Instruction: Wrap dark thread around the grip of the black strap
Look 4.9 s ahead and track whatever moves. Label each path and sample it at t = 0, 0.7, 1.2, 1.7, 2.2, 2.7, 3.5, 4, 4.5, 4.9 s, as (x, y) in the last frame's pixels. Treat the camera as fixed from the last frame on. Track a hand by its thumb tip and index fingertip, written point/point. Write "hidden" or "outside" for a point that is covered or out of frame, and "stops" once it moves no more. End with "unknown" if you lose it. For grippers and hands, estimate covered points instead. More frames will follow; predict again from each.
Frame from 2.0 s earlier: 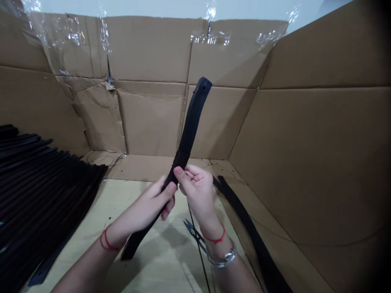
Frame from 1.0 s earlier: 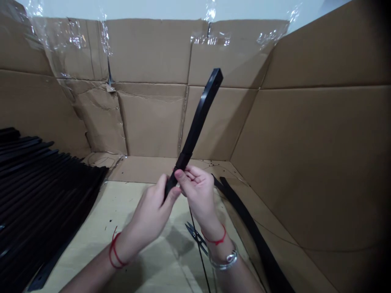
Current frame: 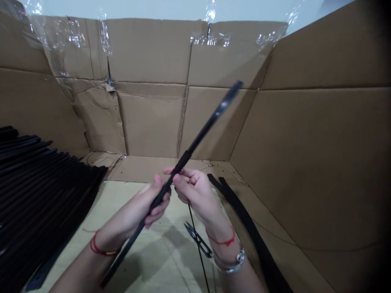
curved black strap: (175, 173) (173, 179) (176, 172) (178, 167) (186, 166) (180, 171) (177, 174) (181, 170) (185, 164) (197, 174)
dark thread: (194, 228) (192, 229) (193, 228) (194, 228) (200, 230) (197, 226) (198, 228) (193, 227) (194, 228) (212, 228)
left hand: (165, 173)/(168, 199) (169, 179)/(172, 204) (170, 181)/(173, 203) (172, 177)/(172, 190) (173, 181)/(174, 197) (171, 182)/(172, 205) (174, 184)/(173, 213) (167, 175)/(175, 201) (172, 181)/(174, 193) (183, 190)/(184, 216)
right hand: (168, 175)/(162, 174) (166, 175)/(168, 184) (166, 177)/(166, 183) (176, 168)/(174, 172) (176, 171)/(176, 172) (172, 173)/(168, 177) (167, 178)/(173, 186) (166, 173)/(168, 184) (170, 179)/(171, 180) (196, 165)/(197, 175)

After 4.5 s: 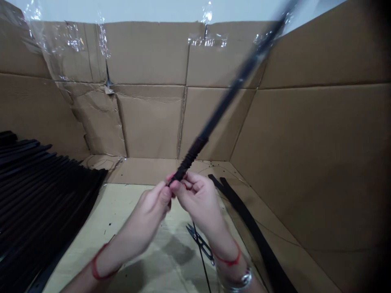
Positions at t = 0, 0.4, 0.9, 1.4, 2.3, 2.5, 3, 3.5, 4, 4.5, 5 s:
curved black strap: (185, 166) (197, 175) (194, 177) (191, 175) (172, 180) (168, 176) (148, 166) (123, 155) (165, 173) (170, 193) (177, 176)
dark thread: (195, 232) (214, 232) (215, 228) (206, 225) (197, 239) (196, 261) (167, 276) (137, 292) (170, 192) (190, 241) (199, 259)
left hand: (172, 183)/(175, 196) (183, 192)/(185, 218) (172, 194)/(174, 232) (175, 182)/(179, 213) (161, 178)/(170, 206) (165, 178)/(163, 206) unknown
right hand: (170, 181)/(171, 182) (196, 166)/(197, 177) (199, 180)/(182, 173) (190, 166)/(185, 173) (160, 186)/(162, 194) (144, 211)/(154, 191) unknown

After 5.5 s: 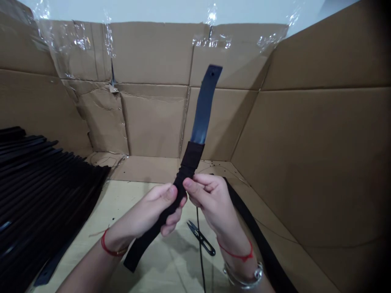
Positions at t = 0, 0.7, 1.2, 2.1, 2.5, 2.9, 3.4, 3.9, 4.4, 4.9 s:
curved black strap: (184, 175) (184, 172) (191, 167) (196, 167) (199, 169) (198, 160) (189, 164) (216, 174) (206, 172) (215, 177)
dark thread: (199, 228) (198, 229) (200, 240) (199, 231) (209, 232) (199, 230) (205, 250) (226, 233) (218, 233) (223, 234)
left hand: (180, 182)/(184, 203) (175, 181)/(183, 208) (180, 186)/(177, 202) (179, 183)/(181, 207) (180, 188)/(182, 213) (180, 187)/(178, 204) (184, 186)/(184, 199) (199, 207)/(194, 228) (192, 197)/(190, 208) (206, 219)/(204, 224)
right hand: (178, 177)/(182, 196) (180, 176)/(185, 200) (184, 177)/(182, 189) (187, 177)/(186, 190) (186, 181)/(186, 194) (183, 182)/(178, 184) (183, 174)/(183, 182) (225, 169)/(218, 176) (206, 179)/(192, 174) (230, 170)/(206, 173)

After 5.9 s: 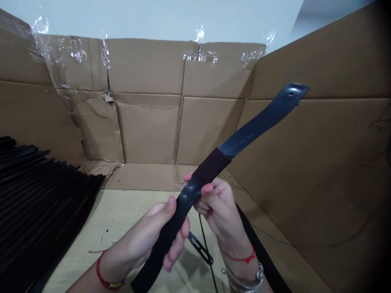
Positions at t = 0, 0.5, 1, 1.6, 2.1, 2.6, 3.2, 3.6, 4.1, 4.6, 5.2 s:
curved black strap: (196, 182) (196, 176) (199, 177) (197, 175) (203, 171) (203, 174) (197, 176) (181, 186) (9, 138) (162, 172) (178, 181)
dark thread: (203, 234) (206, 234) (205, 235) (208, 234) (209, 234) (210, 239) (207, 240) (211, 277) (163, 178) (158, 190) (182, 242)
left hand: (173, 194)/(187, 227) (181, 198)/(181, 224) (176, 193)/(168, 208) (176, 198)/(173, 222) (178, 195)/(173, 215) (185, 209)/(180, 215) (174, 195)/(172, 211) (167, 186)/(171, 218) (4, 154)/(36, 179) (154, 180)/(149, 207) (157, 185)/(167, 216)
right hand: (201, 180)/(182, 176) (198, 180)/(182, 176) (196, 179)/(188, 179) (188, 187)/(178, 183) (199, 178)/(190, 180) (195, 182)/(191, 182) (183, 182)/(183, 190) (158, 202)/(155, 179) (256, 193)/(250, 192) (149, 194)/(149, 196) (166, 205)/(159, 195)

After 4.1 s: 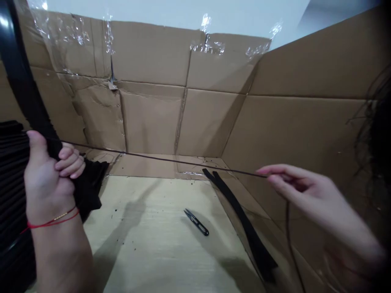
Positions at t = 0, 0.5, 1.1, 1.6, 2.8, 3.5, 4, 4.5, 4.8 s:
curved black strap: (40, 120) (175, 157) (189, 164) (191, 155) (192, 158) (203, 159) (220, 164) (228, 162) (215, 164)
dark thread: (177, 161) (172, 171) (195, 207) (201, 205) (200, 206) (203, 206) (215, 202) (221, 204) (211, 204)
left hand: (35, 135)/(66, 158) (169, 162)/(163, 185) (171, 167)/(177, 193) (179, 170)/(179, 189) (179, 170)/(182, 196) (182, 174)/(181, 193) (188, 182)/(187, 202) (187, 180)/(184, 201) (174, 174)/(178, 200)
right hand: (253, 174)/(247, 175) (165, 174)/(163, 176) (182, 181)/(174, 174) (188, 167)/(182, 171) (190, 169)/(179, 168) (196, 162)/(190, 164) (219, 156)/(217, 168) (224, 158)/(219, 167) (213, 169)/(198, 158)

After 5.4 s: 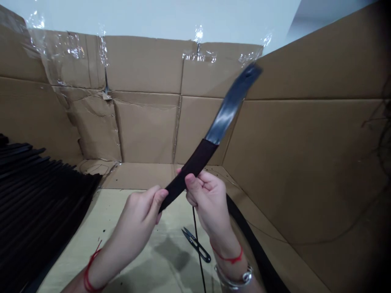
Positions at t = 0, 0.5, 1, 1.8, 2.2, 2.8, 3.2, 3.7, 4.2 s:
curved black strap: (189, 170) (196, 169) (197, 171) (196, 171) (197, 170) (196, 169) (197, 172) (186, 165) (191, 165)
dark thread: (196, 231) (196, 232) (199, 233) (201, 234) (207, 235) (201, 233) (207, 235) (199, 234) (200, 236)
left hand: (166, 188)/(160, 212) (171, 194)/(169, 216) (185, 207)/(173, 221) (171, 191)/(172, 217) (181, 201)/(172, 213) (177, 194)/(170, 208) (178, 195)/(167, 208) (178, 196)/(168, 207) (169, 186)/(169, 203)
right hand: (185, 175)/(176, 171) (193, 174)/(189, 183) (192, 174)/(183, 174) (194, 176)/(182, 174) (194, 171)/(187, 175) (194, 169)/(188, 174) (183, 178)/(176, 173) (187, 171)/(180, 181) (186, 171)/(179, 172)

